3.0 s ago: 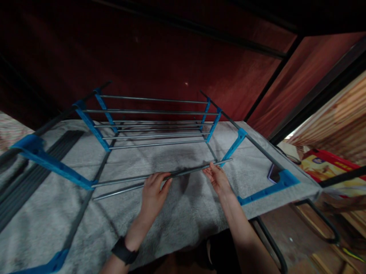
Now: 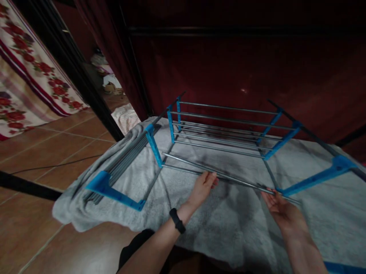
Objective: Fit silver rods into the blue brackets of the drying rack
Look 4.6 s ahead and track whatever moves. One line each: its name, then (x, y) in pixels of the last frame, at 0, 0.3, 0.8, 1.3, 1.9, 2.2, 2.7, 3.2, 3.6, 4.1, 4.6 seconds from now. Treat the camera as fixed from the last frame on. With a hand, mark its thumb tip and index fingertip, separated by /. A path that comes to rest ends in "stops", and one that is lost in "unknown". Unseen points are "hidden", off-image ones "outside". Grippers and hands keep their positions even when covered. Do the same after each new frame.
silver metal rod: (217, 174) (210, 170) (208, 161) (178, 146) (250, 189) (252, 194) (230, 183) (207, 180) (208, 178) stops
left hand: (215, 173)/(217, 178) (210, 168)/(211, 169) (206, 158)/(208, 156) (180, 148)/(179, 129) (246, 196)/(260, 184) (256, 202)/(263, 196) (233, 189)/(243, 183) (217, 184)/(221, 181) (212, 181)/(212, 180) (205, 178)/(205, 177) (206, 179)/(208, 177)
right hand: (273, 195)/(276, 190) (264, 194)/(266, 189) (248, 194)/(246, 191) (266, 189)/(262, 185) (266, 186)/(265, 183) (269, 187)/(268, 183) (272, 189)/(273, 185) (266, 183)/(268, 183) (272, 182)/(274, 187) (276, 184)/(280, 188) (274, 184)/(279, 187)

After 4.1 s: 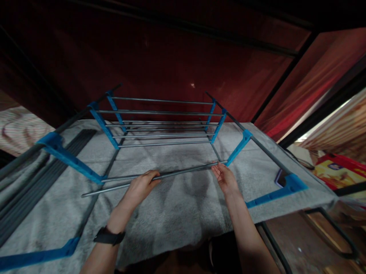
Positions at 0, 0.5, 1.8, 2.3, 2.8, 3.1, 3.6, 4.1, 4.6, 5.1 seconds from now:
silver metal rod: (165, 176) (165, 176) (176, 173) (174, 173) (173, 172) (170, 172) (168, 171) stops
left hand: (159, 180)/(160, 178) (160, 180)/(163, 177) (129, 178)/(122, 172) (124, 175)/(118, 174) (117, 172)/(116, 174) (112, 171)/(112, 172) (108, 172)/(109, 171) (108, 173)/(107, 171) (107, 173)/(107, 171) (106, 172)/(104, 172)

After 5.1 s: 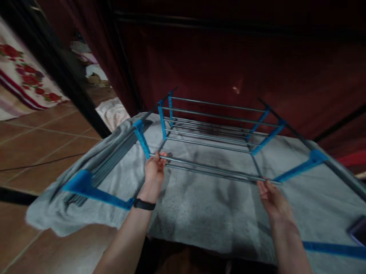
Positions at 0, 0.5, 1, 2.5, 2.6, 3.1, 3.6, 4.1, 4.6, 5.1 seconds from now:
silver metal rod: (207, 167) (208, 166) (209, 167) (216, 167) (216, 167) (212, 167) (208, 167) (207, 170) (209, 172) (212, 171)
left hand: (160, 155)/(159, 154) (160, 156)/(157, 157) (149, 159)/(142, 159) (154, 154)/(152, 152) (154, 154)/(153, 152) (157, 159)/(148, 151) (194, 170)/(201, 165) (200, 174)/(207, 169) (205, 176)/(211, 171) (208, 182)/(218, 175)

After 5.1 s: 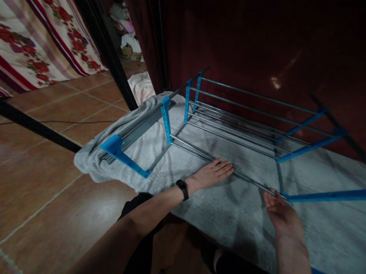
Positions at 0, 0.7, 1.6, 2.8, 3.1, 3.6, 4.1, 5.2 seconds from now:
silver metal rod: (225, 166) (228, 163) (238, 165) (235, 166) (234, 165) (233, 165) (234, 165) (233, 161)
left hand: (220, 175)/(233, 172) (221, 179)/(237, 175) (298, 194)/(293, 192) (297, 192)/(291, 191) (294, 191)/(293, 189) (294, 191)/(298, 189) (293, 190)/(293, 189) (241, 168)/(237, 166)
right hand: (274, 198)/(277, 194) (278, 190)/(280, 192) (282, 189)/(281, 188) (294, 196)/(293, 187) (293, 197)/(293, 187) (292, 197)/(292, 187) (293, 198)/(294, 188) (296, 193)/(293, 189)

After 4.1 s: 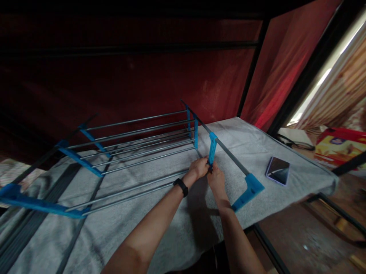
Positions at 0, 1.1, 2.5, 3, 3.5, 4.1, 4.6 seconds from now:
left hand: (208, 166)/(209, 164) (168, 181)/(167, 181) (76, 203)/(71, 208) (78, 198)/(73, 203) unknown
right hand: (211, 171)/(209, 163) (210, 166)/(210, 163) (211, 164)/(212, 161) (210, 163)/(212, 160) (208, 162)/(211, 162) unknown

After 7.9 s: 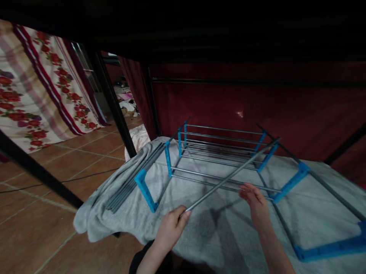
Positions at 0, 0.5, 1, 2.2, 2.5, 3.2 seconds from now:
silver metal rod: (232, 175) (232, 191) (221, 188) (213, 189) (214, 190) (223, 195)
left hand: (189, 211)/(187, 220) (189, 203)/(190, 203) (208, 190)/(209, 188) (207, 190)/(207, 189) (209, 191)/(209, 190) (196, 187)/(196, 190)
right hand: (248, 189)/(246, 185) (257, 186)/(256, 185) (255, 186)/(255, 186) (267, 193)/(272, 198) (262, 195)/(267, 198) (271, 200)/(275, 203)

